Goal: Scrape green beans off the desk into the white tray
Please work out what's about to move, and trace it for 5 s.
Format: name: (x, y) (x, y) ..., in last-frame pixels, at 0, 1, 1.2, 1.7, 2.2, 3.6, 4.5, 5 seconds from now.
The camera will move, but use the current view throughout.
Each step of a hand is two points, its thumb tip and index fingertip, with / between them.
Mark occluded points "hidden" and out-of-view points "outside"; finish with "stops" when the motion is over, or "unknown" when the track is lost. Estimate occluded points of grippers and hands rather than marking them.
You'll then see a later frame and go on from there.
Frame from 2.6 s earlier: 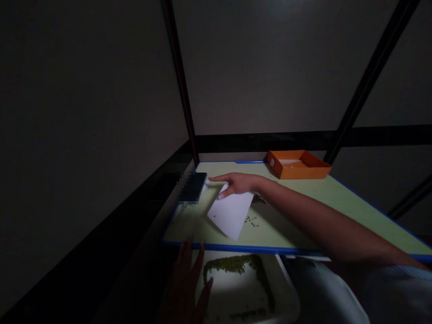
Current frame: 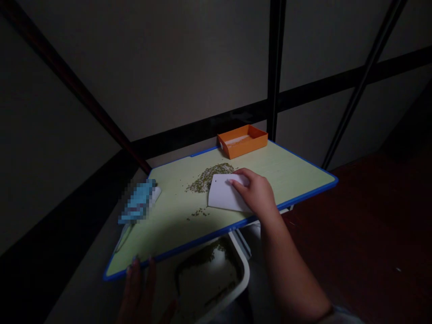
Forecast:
white plastic scraper: (228, 193) (227, 198) (226, 199) (213, 214) (229, 195) (218, 203) (216, 207) (229, 200)
right hand: (232, 179)/(232, 175) (231, 186)/(230, 181) (229, 187)/(228, 182) (215, 199)/(214, 195) (230, 185)/(231, 180) (221, 190)/(222, 186) (219, 194)/(219, 189) (231, 187)/(232, 183)

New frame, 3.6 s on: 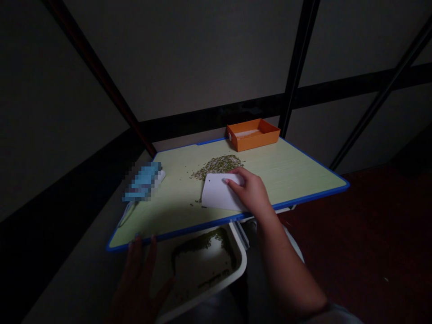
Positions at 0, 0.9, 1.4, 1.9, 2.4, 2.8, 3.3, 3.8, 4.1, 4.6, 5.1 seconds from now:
white plastic scraper: (223, 192) (221, 195) (234, 190) (238, 184) (225, 192) (237, 184) (235, 191) (237, 188) (236, 187) (228, 192) (224, 193)
right hand: (227, 179)/(228, 175) (225, 182)/(226, 178) (238, 177)/(239, 173) (245, 172)/(246, 170) (230, 180)/(231, 176) (244, 172)/(245, 169) (239, 178)/(240, 173) (242, 176)/(243, 172) (242, 175)/(243, 171) (231, 180)/(232, 176) (229, 181)/(230, 176)

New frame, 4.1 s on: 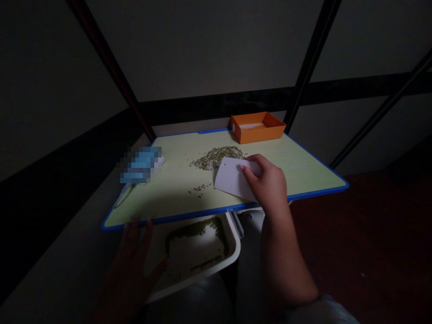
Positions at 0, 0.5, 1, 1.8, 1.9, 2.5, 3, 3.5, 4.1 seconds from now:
white plastic scraper: (237, 178) (228, 182) (224, 183) (228, 180) (227, 180) (201, 198) (236, 171) (226, 179) (221, 181)
right hand: (244, 166)/(245, 163) (233, 170)/(234, 166) (230, 171)/(231, 167) (234, 168)/(235, 165) (232, 168)/(233, 165) (204, 184)/(204, 180) (247, 162)/(248, 159) (236, 166)/(236, 163) (227, 170)/(229, 167)

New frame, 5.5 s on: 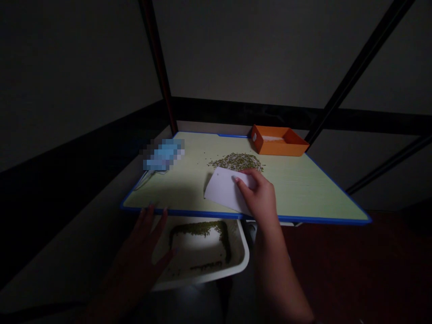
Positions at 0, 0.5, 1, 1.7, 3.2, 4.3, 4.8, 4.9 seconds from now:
white plastic scraper: (227, 189) (218, 196) (231, 186) (231, 187) (220, 185) (218, 186) (209, 193) (209, 194)
right hand: (237, 178)/(238, 176) (229, 183)/(229, 180) (239, 177)/(240, 174) (238, 177)/(240, 174) (228, 176)/(229, 172) (225, 178)/(225, 172) (217, 184)/(214, 177) (216, 184)/(214, 178)

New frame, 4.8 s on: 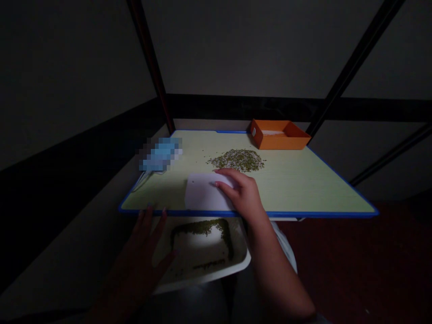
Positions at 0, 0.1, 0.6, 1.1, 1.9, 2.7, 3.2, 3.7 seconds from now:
white plastic scraper: (208, 192) (208, 193) (245, 175) (244, 183) (245, 181) (240, 182) (235, 183) (237, 183)
right hand: (215, 182)/(212, 175) (215, 183)/(212, 176) (256, 167)/(255, 162) (252, 172)/(252, 168) (254, 171)/(255, 168) (248, 171)/(249, 168) (244, 172)/(245, 169) (245, 173)/(245, 170)

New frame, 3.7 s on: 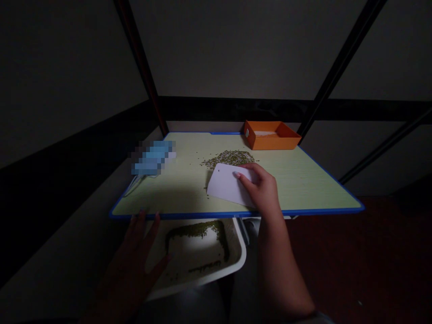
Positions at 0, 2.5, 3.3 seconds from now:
white plastic scraper: (230, 184) (268, 180) (248, 184)
right hand: (238, 174)/(238, 171) (282, 175)/(276, 167) (264, 177)/(259, 167)

